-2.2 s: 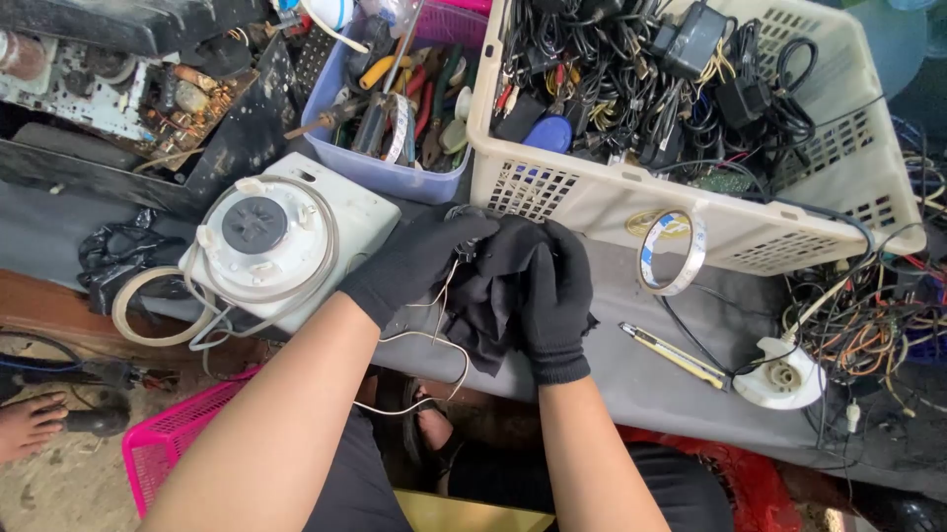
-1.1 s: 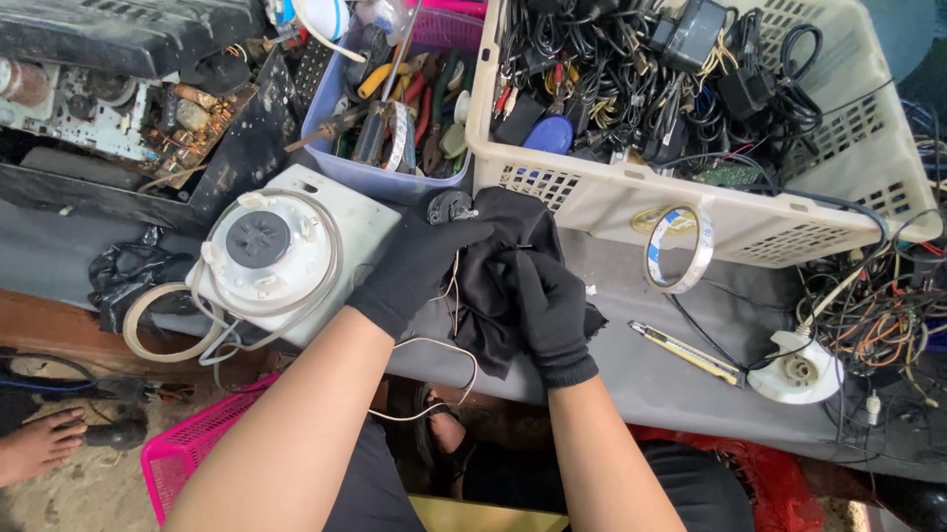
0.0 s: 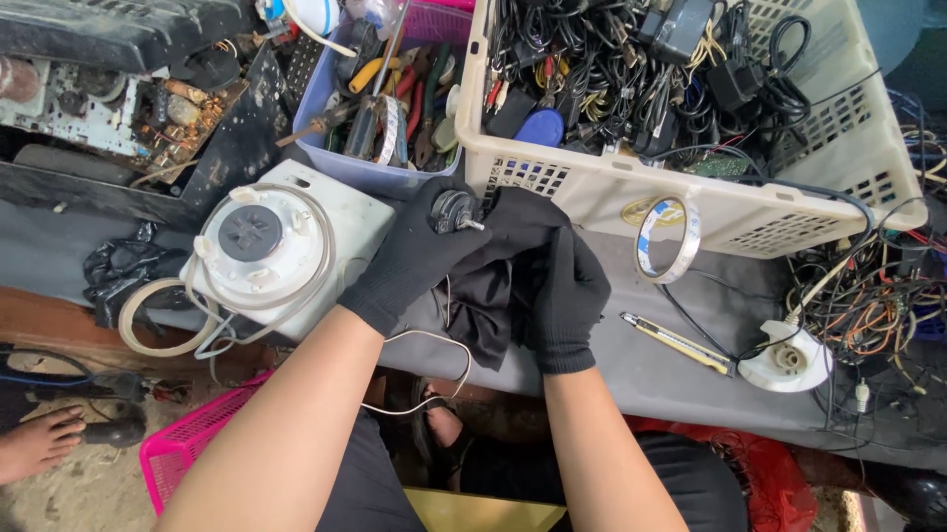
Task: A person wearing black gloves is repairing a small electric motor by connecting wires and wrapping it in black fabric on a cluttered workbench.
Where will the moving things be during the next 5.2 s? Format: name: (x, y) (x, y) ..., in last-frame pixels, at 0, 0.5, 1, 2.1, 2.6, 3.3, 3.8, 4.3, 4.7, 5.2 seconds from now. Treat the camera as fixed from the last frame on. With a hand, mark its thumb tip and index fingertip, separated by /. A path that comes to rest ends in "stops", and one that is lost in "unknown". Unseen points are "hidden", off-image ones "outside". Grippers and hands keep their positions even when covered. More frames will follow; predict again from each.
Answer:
small round motor with wires: (453, 213) (454, 227) (462, 242) (472, 234) (474, 224) (461, 245) (472, 242) stops
black cloth: (500, 273) (491, 287) (497, 302) (507, 305) (506, 297) (500, 303) (497, 305) (496, 304) (501, 298) (490, 302)
left hand: (488, 239)/(467, 196) (466, 185)/(474, 178) (471, 176)/(491, 184) (498, 202)/(488, 206) (499, 205)/(488, 206) (475, 187)/(488, 224) (499, 194)/(500, 225) (507, 200)/(499, 207) (485, 189)/(492, 210) (451, 190)/(473, 185)
right hand: (560, 232)/(560, 226) (526, 254)/(519, 265) (475, 254)/(478, 258) (477, 270)/(475, 257) (480, 260)/(479, 259) (472, 271)/(470, 263) (488, 269)/(481, 270) (496, 272)/(491, 267) (560, 239)/(551, 226) (488, 251)/(510, 219)

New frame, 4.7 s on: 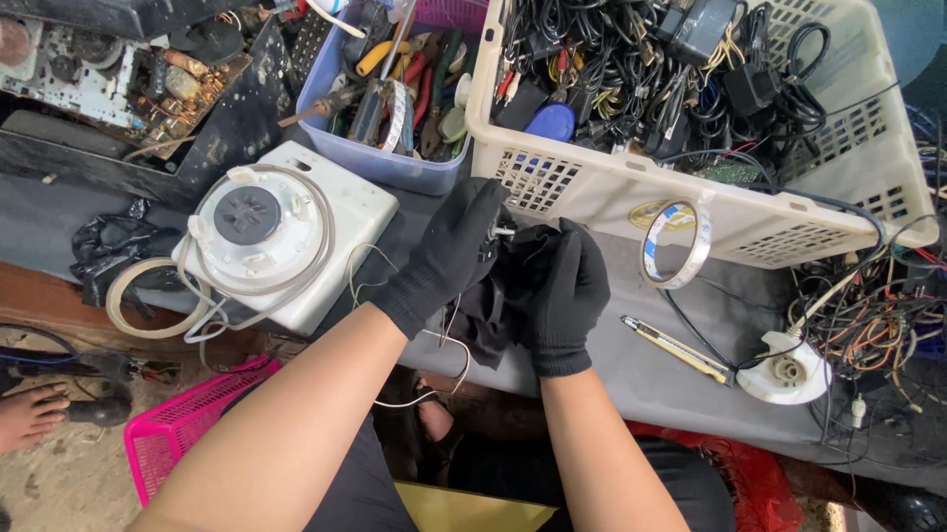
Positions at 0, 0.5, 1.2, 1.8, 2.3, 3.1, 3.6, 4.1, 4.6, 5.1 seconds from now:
small round motor with wires: (487, 232) (485, 227) (480, 235) (501, 231) (495, 228) (498, 232) (500, 236) (510, 237) (509, 235) (494, 225)
left hand: (499, 178)/(503, 201) (461, 177)/(484, 174) (482, 182)/(502, 192) (528, 266)/(511, 185) (511, 249)/(509, 187) (510, 254)/(520, 188) (514, 258)/(518, 195) (526, 263)/(529, 197) (526, 263)/(527, 196) (516, 256)/(507, 192)
right hand: (571, 234)/(562, 221) (496, 243)/(520, 211) (539, 232)/(537, 213) (520, 229)/(518, 223) (557, 221)/(555, 208) (531, 225)/(538, 205) (527, 229)/(529, 210) (536, 226)/(533, 212) (537, 227)/(540, 207) (570, 239)/(573, 206)

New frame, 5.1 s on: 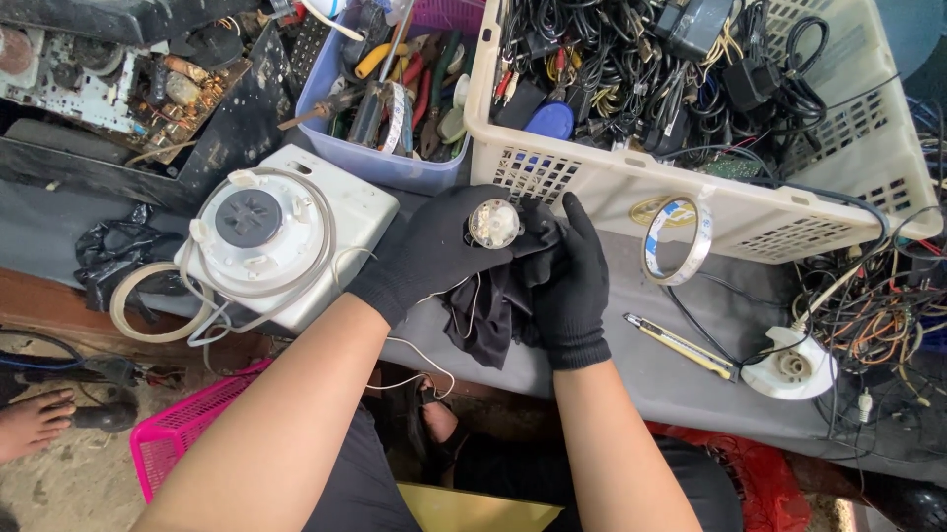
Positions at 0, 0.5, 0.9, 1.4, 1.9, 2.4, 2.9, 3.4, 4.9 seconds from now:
small round motor with wires: (494, 225) (496, 225) (493, 223) (499, 238) (486, 218) (492, 222) (512, 220) (523, 232) (531, 249)
black cloth: (502, 288) (494, 297) (494, 297) (495, 299) (496, 292) (497, 293) (497, 306) (498, 312) (500, 316)
left hand: (516, 256)/(506, 192) (513, 261)/(511, 193) (512, 256)/(506, 193) (501, 230)/(503, 225) (502, 207)/(511, 202) (497, 207)/(506, 186) (512, 227)/(517, 183) (535, 251)/(536, 194) (547, 276)/(554, 210)
right hand: (571, 238)/(573, 204) (533, 242)/(553, 208) (519, 222)/(522, 207) (526, 239)/(524, 240) (562, 218)/(543, 235) (552, 220)/(537, 237) (525, 234)/(516, 240) (526, 233)/(508, 241) (544, 234)/(527, 231)

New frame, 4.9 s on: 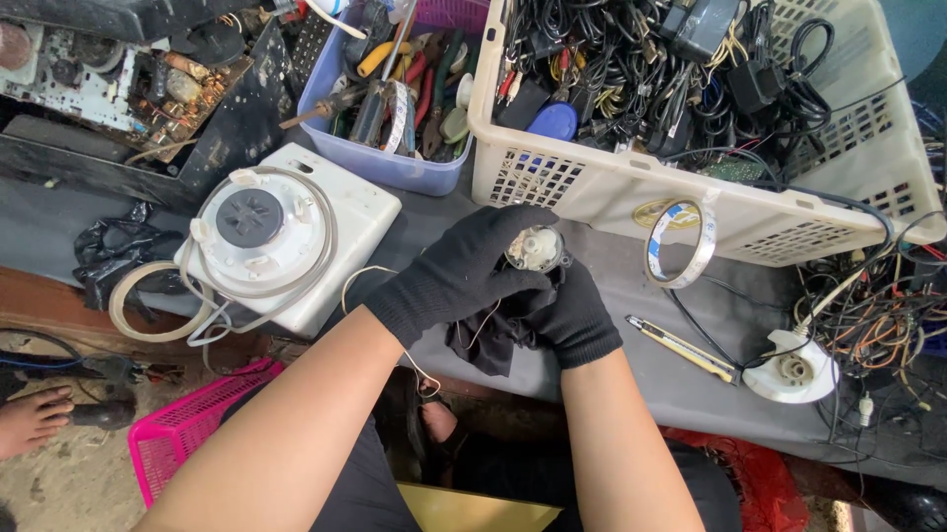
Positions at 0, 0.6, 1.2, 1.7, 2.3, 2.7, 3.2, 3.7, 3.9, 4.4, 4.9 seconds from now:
small round motor with wires: (536, 250) (537, 253) (535, 244) (536, 237) (525, 228) (524, 234) (523, 227) (529, 239) (531, 252) (525, 238) (531, 234)
left hand: (552, 277)/(559, 210) (548, 278)/(558, 216) (553, 267)/(554, 204) (560, 258)/(551, 194) (540, 252)/(537, 186) (541, 255)/(541, 195) (538, 247)/(536, 189) (544, 270)/(548, 202) (547, 283)/(556, 213) (541, 268)/(543, 200) (549, 266)/(547, 194)
right hand: (548, 234)/(530, 231) (547, 234)/(530, 233) (538, 232)/(524, 232) (522, 232)/(510, 234) (529, 230)/(518, 233) (524, 233)/(513, 235) (532, 234)/(522, 243) (543, 240)/(531, 251) (541, 240)/(532, 249) (550, 270)/(543, 273) (556, 293)/(552, 290)

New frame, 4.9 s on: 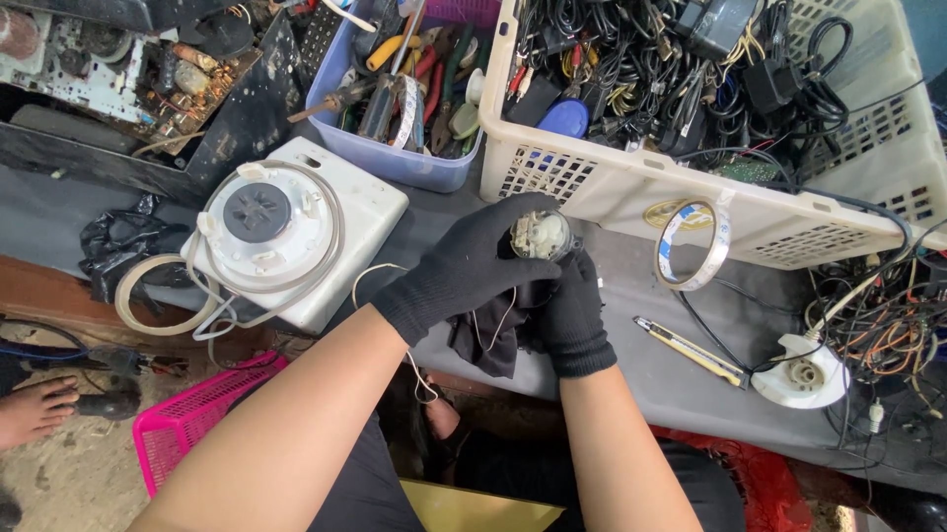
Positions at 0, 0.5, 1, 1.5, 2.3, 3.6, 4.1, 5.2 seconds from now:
small round motor with wires: (540, 236) (534, 258) (538, 253) (548, 249) (533, 237) (523, 259) (522, 247) (522, 237)
black cloth: (502, 315) (502, 322) (504, 320) (503, 320) (517, 298) (502, 317) stops
left hand: (559, 269)/(557, 196) (553, 291)/(562, 224) (555, 290)/(570, 216) (556, 274)/(568, 190) (545, 261)/(553, 192) (534, 275)/(545, 223) (527, 280)/(538, 211) (513, 257)/(543, 200)
right hand: (562, 293)/(557, 290) (563, 297)/(561, 289) (564, 302)/(563, 290) (573, 307)/(574, 289) (556, 247)/(563, 218) (546, 229)/(544, 235) (549, 223)/(534, 226) (516, 239)/(538, 200)

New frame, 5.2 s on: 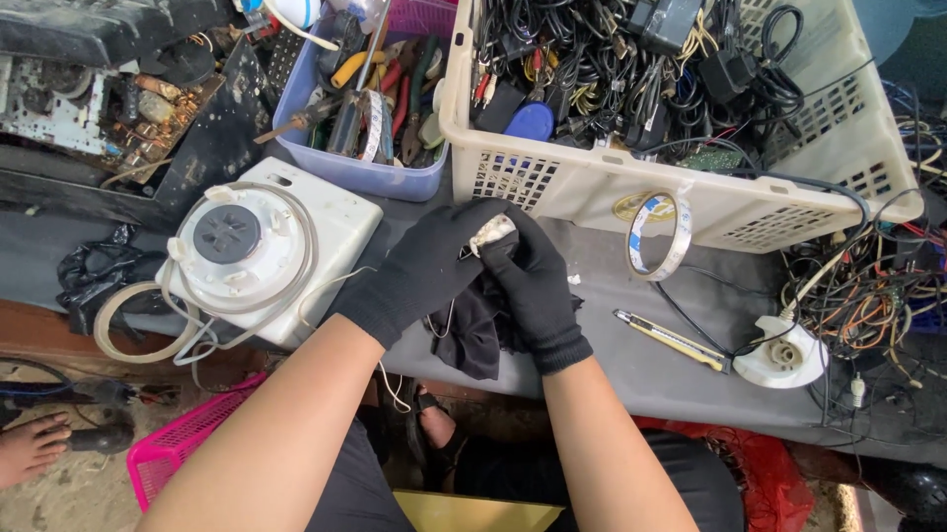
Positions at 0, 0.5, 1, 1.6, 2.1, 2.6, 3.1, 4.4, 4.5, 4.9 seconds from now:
small round motor with wires: (493, 236) (490, 253) (506, 243) (498, 252) (489, 239) (474, 225) (470, 220) (478, 220) (477, 221) (471, 218)
black cloth: (478, 315) (475, 317) (477, 319) (478, 315) (477, 311) (474, 299) (474, 301) (473, 295) stops
left hand: (486, 257)/(509, 199) (506, 274)/(514, 212) (516, 254)/(523, 211) (511, 274)/(512, 223) (497, 264)/(503, 207) (488, 251)/(485, 194) (479, 243)/(471, 181) (470, 206)/(474, 198) (466, 195)/(479, 199) (465, 175)/(478, 163)
right hand: (484, 238)/(505, 199) (514, 226)/(509, 235) (476, 241)/(501, 207) (517, 223)/(510, 214) (534, 224)/(508, 202) (501, 239)/(538, 204) (513, 225)/(509, 231) (522, 237)/(525, 202) (519, 237)/(525, 202) (505, 240)/(524, 205)

